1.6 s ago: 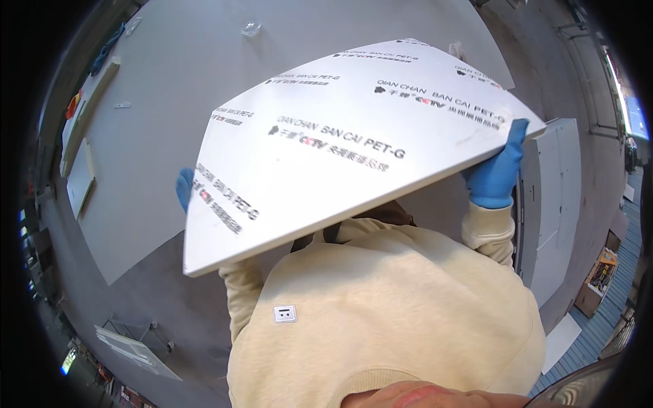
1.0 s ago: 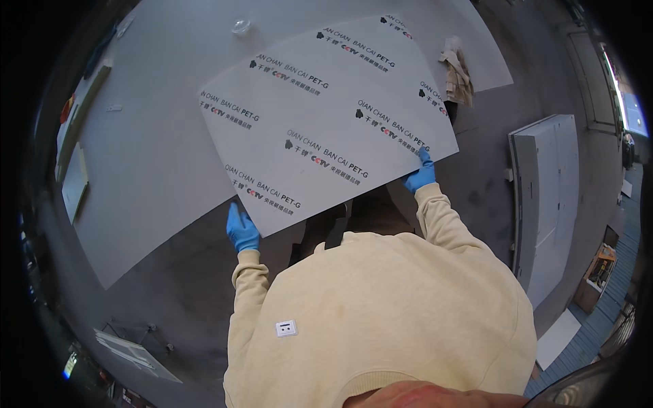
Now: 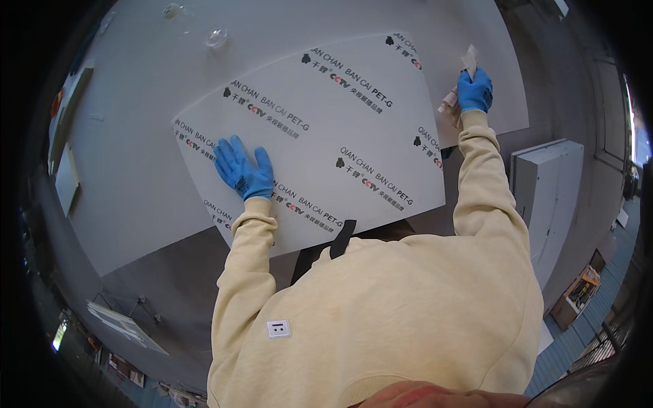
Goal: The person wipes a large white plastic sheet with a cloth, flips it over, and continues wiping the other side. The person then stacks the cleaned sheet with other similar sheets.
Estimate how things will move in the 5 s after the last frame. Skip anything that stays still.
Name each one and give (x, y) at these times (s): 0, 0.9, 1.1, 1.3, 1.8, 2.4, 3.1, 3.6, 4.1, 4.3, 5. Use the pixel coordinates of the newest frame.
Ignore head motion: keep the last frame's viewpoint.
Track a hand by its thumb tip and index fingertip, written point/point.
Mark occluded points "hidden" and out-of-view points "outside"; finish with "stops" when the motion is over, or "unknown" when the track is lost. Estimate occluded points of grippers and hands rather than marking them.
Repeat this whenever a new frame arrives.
beige wiping cloth: (461, 82) (342, 46) (355, 59) (311, 92) (407, 88) (406, 46) (398, 37) (340, 35) (381, 42) (371, 37) (253, 70)
left hand: (261, 148)/(236, 136) (265, 148)/(240, 137) (266, 149)/(241, 138) (264, 151)/(238, 140) (263, 151)/(238, 141) (262, 151)/(238, 138) (261, 151)/(236, 138) (262, 153)/(238, 140) (262, 154)/(237, 141) (263, 153)/(238, 142) (249, 238)/(232, 242)
right hand: (461, 65)/(465, 67) (325, 47)/(332, 37) (348, 64)/(353, 51) (324, 110)/(317, 94) (406, 101)/(406, 80) (403, 52)/(406, 34) (394, 22)/(398, 11) (336, 33)/(342, 12) (373, 33)/(381, 13) (362, 36)/(371, 21) (250, 75)/(252, 55)

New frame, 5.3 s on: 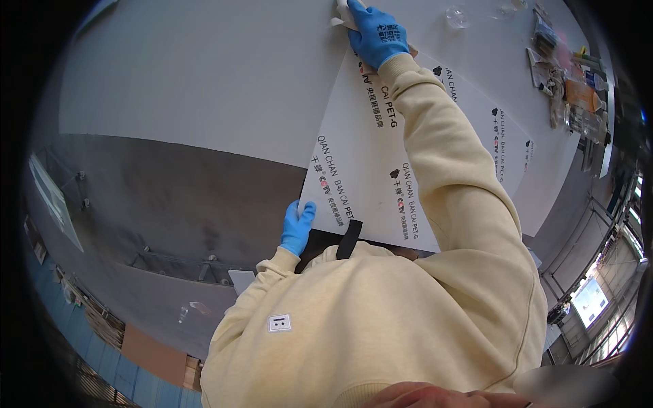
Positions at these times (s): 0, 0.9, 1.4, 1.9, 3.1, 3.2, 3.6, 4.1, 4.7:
large white panel with printed film on one side: (418, 143) (423, 139) (423, 143) (425, 140) (420, 128) (425, 128) (429, 136) (422, 134) (423, 131)
beige wiping cloth: (349, 20) (357, 25) (357, 34) (305, 116) (298, 188) (298, 202) (356, 101) (338, 221) (302, 216)
left hand: (312, 204)/(306, 201) (317, 202)/(313, 202) (318, 202)/(314, 204) (320, 201)/(317, 203) (271, 221)/(305, 200) (263, 220)/(299, 196) (266, 219)/(311, 193) (258, 222)/(300, 190) (258, 222)/(300, 192)
right hand: (346, 18)/outside (354, 22)/(357, 3) (353, 33)/(351, 10) (322, 132)/(311, 111) (301, 209)/(295, 198) (303, 223)/(294, 212) (353, 94)/(355, 71) (347, 231)/(336, 222) (310, 226)/(297, 213)

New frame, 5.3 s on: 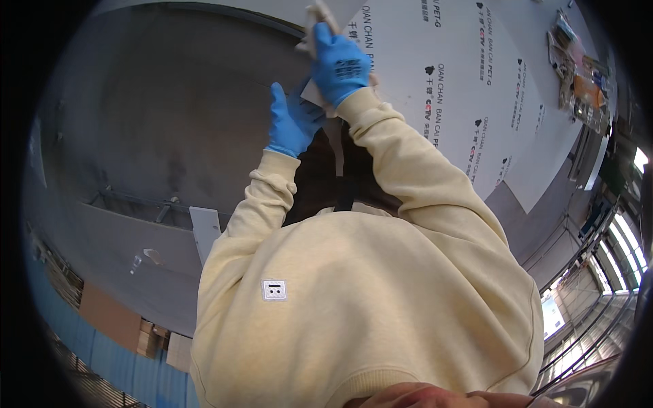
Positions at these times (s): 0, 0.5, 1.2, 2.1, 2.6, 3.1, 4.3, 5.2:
large white panel with printed film on one side: (449, 56) (457, 74) (442, 83) (422, 72) (447, 78) (444, 74) (442, 68) (438, 74)
beige wiping cloth: (319, 31) (475, 149) (440, 149) (483, 194) (480, 193) (466, 198) (470, 190) (384, 178)
left hand: (277, 87)/(312, 79) (300, 84)/(313, 82) (286, 79)/(298, 82) (276, 68)/(286, 71) (373, 106)/(374, 111) (370, 103)/(371, 108) (365, 101)/(366, 108) (368, 109)/(365, 115)
right hand: (318, 52)/(322, 31) (483, 143)/(503, 141) (436, 149)/(444, 144) (473, 193)/(487, 193) (475, 191)/(486, 190) (478, 197)/(489, 200) (468, 191)/(481, 190) (387, 196)/(380, 180)

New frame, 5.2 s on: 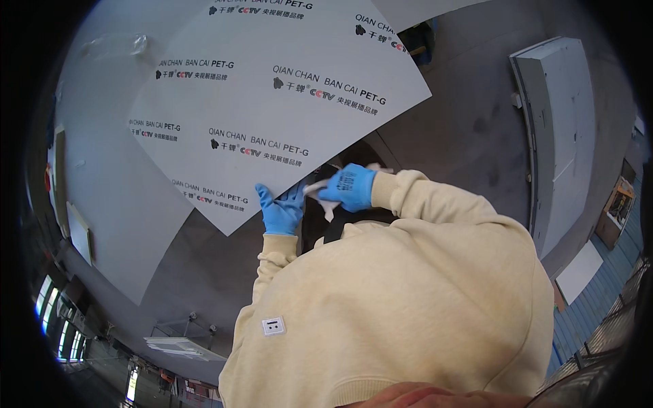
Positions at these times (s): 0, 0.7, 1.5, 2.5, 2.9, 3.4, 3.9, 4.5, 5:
large white panel with printed film on one side: (250, 92) (253, 88) (256, 81) (253, 80) (249, 82) (247, 83) (254, 81) (270, 83) (264, 87)
beige wiping cloth: (326, 192) (385, 60) (254, 255) (211, 236) (241, 68) (203, 39) (267, 268) outside outside
left hand: (258, 184)/(276, 172) (258, 187)/(279, 171) (287, 193)/(287, 181) (293, 181)/(294, 173) (296, 178)/(294, 168) (296, 177)/(300, 168) (292, 186)/(295, 175) (236, 233)/(242, 227) (200, 216)/(216, 212)
right hand: (345, 197)/(327, 195) (392, 42)/(399, 25) (238, 249)/(226, 249) (223, 236)/(215, 236) (246, 59)/(232, 40) (184, 30)/(182, 22) (273, 270)/(272, 270) outside outside

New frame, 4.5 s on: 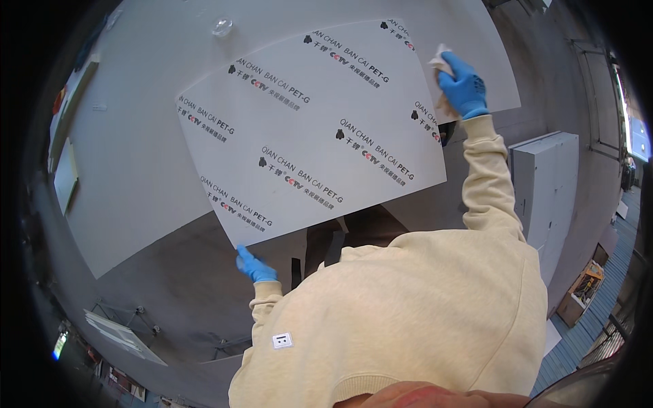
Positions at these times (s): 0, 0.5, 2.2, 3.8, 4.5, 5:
large white panel with printed film on one side: (311, 122) (303, 124) (287, 100) (312, 157) (308, 133) (311, 143)
beige wiping cloth: (442, 80) (456, 67) hidden (447, 88) stops
left hand: (238, 245)/(243, 242) (208, 218)/(222, 219) (158, 161)/(160, 143) (221, 244)/(228, 229) (226, 237)/(237, 218) (222, 241)/(233, 225)
right hand: (443, 67)/(443, 53) (449, 88)/(461, 79) (465, 81)/(448, 68) (439, 144)/(429, 139) (419, 138)/(417, 133) (392, 82)/(395, 60)

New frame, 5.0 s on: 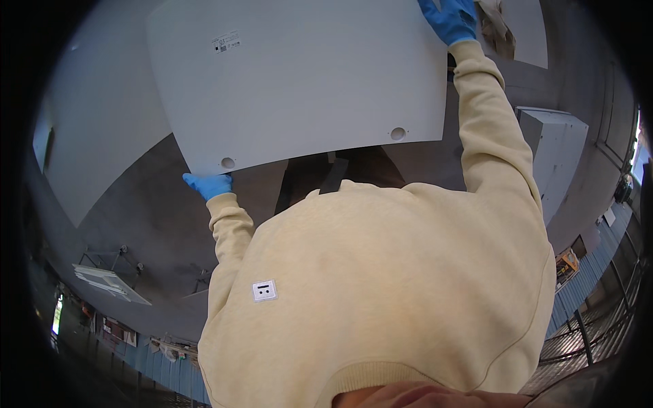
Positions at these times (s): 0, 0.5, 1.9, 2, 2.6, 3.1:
large white panel with printed film on one side: (301, 56) (300, 60) (293, 60) (294, 51) (289, 48) (305, 45)
left hand: (184, 174)/(200, 153) (187, 170)/(200, 155) (198, 176)/(221, 158) (209, 167)/(232, 148) (234, 153)/(250, 138) (273, 164)/(276, 152)
right hand: outside (276, 181)/(266, 164) (260, 204)/(250, 193) (272, 163)/(262, 151) (285, 15)/outside (235, 224)/(222, 216)

